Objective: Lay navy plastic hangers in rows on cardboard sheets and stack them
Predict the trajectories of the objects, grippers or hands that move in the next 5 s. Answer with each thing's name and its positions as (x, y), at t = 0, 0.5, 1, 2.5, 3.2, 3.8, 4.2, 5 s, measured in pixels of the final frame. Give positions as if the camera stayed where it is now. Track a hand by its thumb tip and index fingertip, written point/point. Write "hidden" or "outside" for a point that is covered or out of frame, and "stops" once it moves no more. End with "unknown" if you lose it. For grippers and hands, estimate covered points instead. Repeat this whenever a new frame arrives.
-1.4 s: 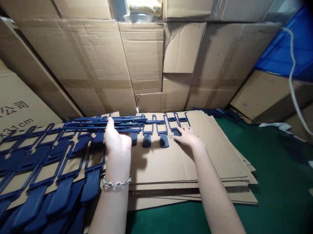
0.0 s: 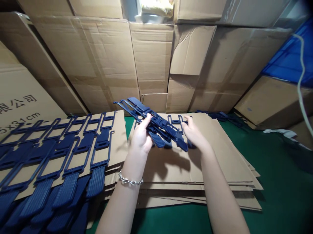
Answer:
bunch of navy plastic hangers: (152, 124) (167, 132) (178, 156) (154, 127) (145, 124) (148, 125) (149, 125) (152, 122)
navy plastic hanger: hidden hidden (190, 141) (221, 125) (206, 121) (205, 128) stops
left hand: (150, 115)/(152, 114) (162, 117)/(166, 120) (186, 131)/(186, 141) (147, 111)/(151, 120) (134, 108)/(139, 118) (137, 108)/(142, 117) (140, 109)/(146, 115) (151, 111)/(156, 113)
right hand: (183, 123)/(183, 118) (179, 118)/(175, 112) (197, 112)/(195, 116) (219, 124)/(220, 123) (213, 125)/(212, 124) (206, 139)/(207, 129) (207, 141)/(206, 131) (165, 145)/(169, 138)

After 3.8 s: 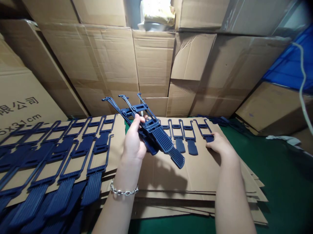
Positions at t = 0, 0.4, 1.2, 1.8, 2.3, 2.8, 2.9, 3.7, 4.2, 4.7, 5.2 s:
bunch of navy plastic hangers: (149, 130) (150, 130) (152, 127) (111, 121) (67, 129) (72, 131) (73, 130) (86, 131) (88, 130) (96, 131) (155, 133)
navy plastic hanger: hidden hidden (166, 135) (176, 123) (142, 155) (142, 157) (140, 159) (134, 167) (135, 166) (134, 172) (134, 172)
left hand: (138, 113)/(142, 122) (140, 113)/(146, 120) (152, 116)/(157, 118) (120, 111)/(123, 109) (49, 114)/(53, 103) (45, 114)/(55, 105) (46, 114)/(55, 105) (56, 127)/(61, 106) (54, 121)/(68, 104) (76, 111)/(90, 109) (158, 121)/(167, 125)
right hand: (208, 145)/(209, 134) (208, 147)/(207, 136) (166, 151)/(170, 144) (176, 141)/(181, 138) (148, 175)/(141, 154) (144, 181)/(135, 164) (143, 183)/(134, 166) (126, 195)/(130, 169) (124, 186)/(127, 170) (168, 140)/(165, 141) (177, 138)/(176, 144)

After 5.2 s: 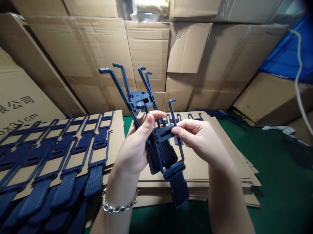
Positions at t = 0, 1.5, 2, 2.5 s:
bunch of navy plastic hangers: (149, 124) (99, 116) (123, 117) (144, 119)
navy plastic hanger: (170, 156) (149, 164) (149, 165) (150, 167)
left hand: (151, 112)/(161, 116) (90, 102)/(103, 102) (117, 101)/(127, 111) (144, 105)/(152, 113)
right hand: (171, 129)/(171, 135) (150, 147)/(151, 140) unknown

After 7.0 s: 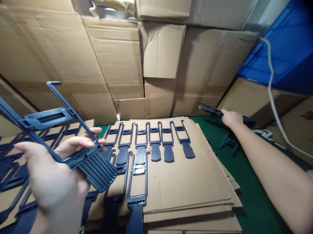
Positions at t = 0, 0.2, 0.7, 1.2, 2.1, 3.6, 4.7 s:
bunch of navy plastic hangers: (68, 143) (75, 142) (93, 144) (90, 163) (121, 170) (105, 173) (133, 207)
small bunch of navy plastic hangers: (223, 115) (222, 101) (246, 65) (202, 114) (176, 139) (147, 131) (129, 170)
left hand: outside/(84, 148) (3, 140)/(92, 147) (65, 131)/(108, 138) (69, 138)/(100, 124) (100, 140)/(116, 153) (109, 142)/(125, 144) (143, 165)/(163, 170)
right hand: (223, 115)/(220, 114) (225, 108)/(225, 106) (214, 91)/(214, 82) (203, 119)/(208, 96) (140, 159)/(154, 143) (151, 150)/(147, 129) (158, 162)/(154, 154)

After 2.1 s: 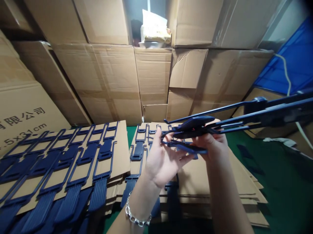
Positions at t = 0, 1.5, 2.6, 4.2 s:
bunch of navy plastic hangers: (179, 146) (163, 149) (186, 172) (159, 141)
small bunch of navy plastic hangers: (225, 122) (191, 123) (183, 147) hidden
left hand: (161, 127)/(176, 134) (165, 129)/(175, 132) (191, 145)/(204, 151) (141, 121)/(158, 134)
right hand: (203, 133)/(202, 128) (197, 135)/(188, 123) (206, 141)/(200, 138) (270, 161)/(273, 160)

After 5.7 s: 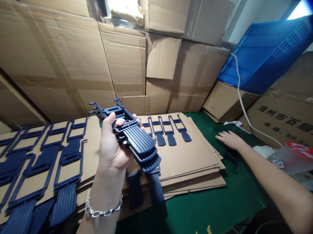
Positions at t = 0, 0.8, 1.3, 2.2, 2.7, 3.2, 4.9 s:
bunch of navy plastic hangers: (128, 133) (120, 132) (123, 129) (84, 116) (108, 125) (124, 124) (162, 138)
navy plastic hanger: (219, 143) (219, 143) (218, 138) (220, 130) (179, 159) (214, 141) (224, 156)
left hand: (116, 112)/(121, 127) (106, 112)/(110, 126) (110, 112)/(114, 125) (89, 106)/(96, 116) (97, 111)/(103, 118) (129, 116)/(131, 123) (179, 148)/(171, 150)

